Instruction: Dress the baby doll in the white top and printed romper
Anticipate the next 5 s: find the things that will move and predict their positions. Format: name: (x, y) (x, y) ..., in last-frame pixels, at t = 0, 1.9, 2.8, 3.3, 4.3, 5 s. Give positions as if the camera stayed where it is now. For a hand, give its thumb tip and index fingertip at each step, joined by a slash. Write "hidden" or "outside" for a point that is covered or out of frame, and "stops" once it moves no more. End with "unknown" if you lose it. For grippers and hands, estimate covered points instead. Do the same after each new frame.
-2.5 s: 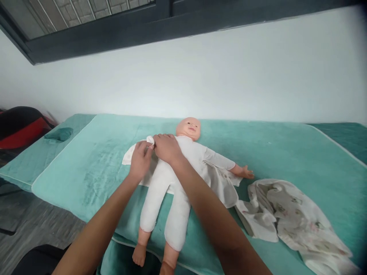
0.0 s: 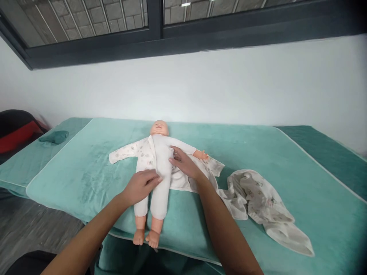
white baby top: (161, 161) (163, 156) (157, 145) stops
printed romper: (261, 205) (261, 205) (261, 205) (257, 197) (198, 182) (129, 186)
left hand: (157, 173)/(154, 180) (184, 147)/(188, 145) (133, 164)/(137, 160) (118, 160)/(122, 156) (155, 215)/(161, 208) (69, 146)/(75, 143)
right hand: (169, 159)/(169, 147) (184, 152)/(184, 143) (172, 172)/(170, 170) (225, 204)/(219, 190) (190, 150)/(186, 148) (83, 174)/(119, 168)

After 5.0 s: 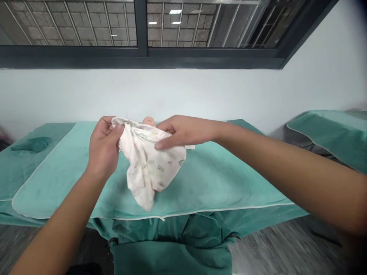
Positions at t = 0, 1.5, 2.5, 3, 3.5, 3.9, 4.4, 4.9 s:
printed romper: (151, 159) (152, 195) (154, 176) (155, 168) (151, 169) (153, 168) (155, 170) (155, 170)
left hand: (127, 125)/(123, 126) (155, 178)/(156, 176) (161, 160)/(159, 157) (157, 149)/(157, 147) (153, 151)/(152, 149) (154, 148)/(153, 147) (154, 155)/(154, 155) (151, 153)/(152, 152)
right hand: (155, 130)/(160, 134) (164, 179)/(163, 183) (172, 157)/(173, 160) (172, 147)/(172, 146) unknown

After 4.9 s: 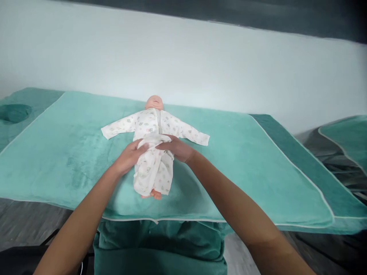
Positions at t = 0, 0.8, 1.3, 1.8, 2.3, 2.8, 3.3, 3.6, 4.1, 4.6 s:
printed romper: (154, 167) (152, 175) (152, 187) (152, 190) (155, 193) (155, 186) (152, 183) (150, 181) (148, 178) (148, 175)
left hand: (151, 147)/(152, 144) (143, 165)/(147, 164) (142, 198)/(144, 188) (137, 198)/(137, 191) (140, 199)/(141, 193) (136, 180)/(136, 177) (130, 145)/(128, 158) (128, 145)/(128, 151) (130, 169)/(131, 170) (128, 163)/(127, 164)
right hand: (155, 149)/(150, 142) (144, 165)/(148, 160) (152, 167)/(152, 166) (149, 170)/(151, 169) (151, 181)/(151, 178) (149, 182)/(155, 176) (147, 177)/(151, 172) (148, 172)/(149, 170) (146, 166)/(149, 165) (147, 161)/(150, 162)

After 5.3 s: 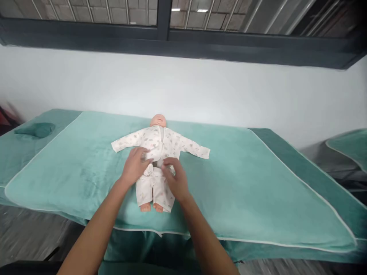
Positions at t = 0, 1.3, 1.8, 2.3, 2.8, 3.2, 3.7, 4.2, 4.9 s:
baby doll: (158, 153) (158, 153) (158, 153) (157, 146) (158, 145) (158, 146) (157, 148) stops
printed romper: (154, 187) (156, 187) (157, 176) (159, 168) (158, 165) (159, 165) (156, 166) (155, 168) (157, 165)
left hand: (148, 161)/(148, 155) (139, 173)/(140, 174) (140, 151)/(138, 153) (144, 146)/(142, 147) (143, 151)/(142, 147) (145, 148)/(142, 146) (145, 147)/(142, 144) (150, 145)/(148, 144) (145, 136)/(144, 138)
right hand: (163, 167)/(163, 164) (169, 172)/(172, 173) (172, 147)/(173, 149) (172, 143)/(172, 146) (171, 149)/(174, 149) (169, 147)/(171, 143) (170, 144)/(171, 141) (170, 145)/(170, 145) (169, 135)/(169, 138)

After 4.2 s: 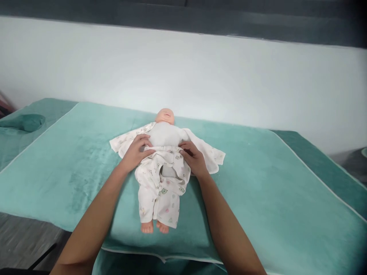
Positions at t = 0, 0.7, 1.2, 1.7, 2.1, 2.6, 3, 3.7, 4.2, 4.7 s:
printed romper: (161, 183) (161, 176) (162, 178) (167, 178) (168, 177) (168, 174) (164, 173) (163, 171) (162, 173) (165, 176)
left hand: (154, 150)/(152, 148) (149, 136)/(147, 138) (147, 150)/(150, 147) (152, 150)/(154, 136) (156, 151)/(157, 137) (158, 147)/(156, 133) (156, 147)/(156, 136) (154, 144)/(153, 138) (155, 140)/(156, 139) (154, 138)/(157, 137)
right hand: (181, 150)/(180, 151) (178, 137)/(178, 139) (181, 148)/(180, 150) (183, 144)/(180, 142) (183, 153)/(181, 141) (184, 141)/(181, 133) (176, 147)/(174, 138) (176, 147)/(175, 139) (175, 145)/(176, 139) (178, 142)/(180, 141)

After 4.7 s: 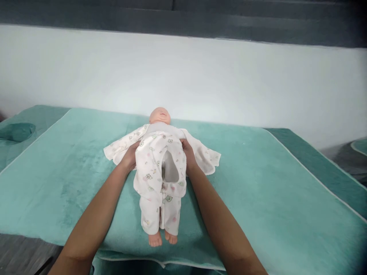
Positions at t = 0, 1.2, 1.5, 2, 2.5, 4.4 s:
left hand: (148, 144)/(151, 142) (150, 136)/(146, 139) (147, 127)/(145, 129) (135, 151)/(136, 149) (157, 237)/(151, 218) (150, 175)/(151, 169)
right hand: (172, 147)/(175, 145) (168, 139)/(171, 138) (168, 129)/(172, 129) (182, 178)/(181, 174) (168, 227)/(167, 221) (166, 174)/(163, 169)

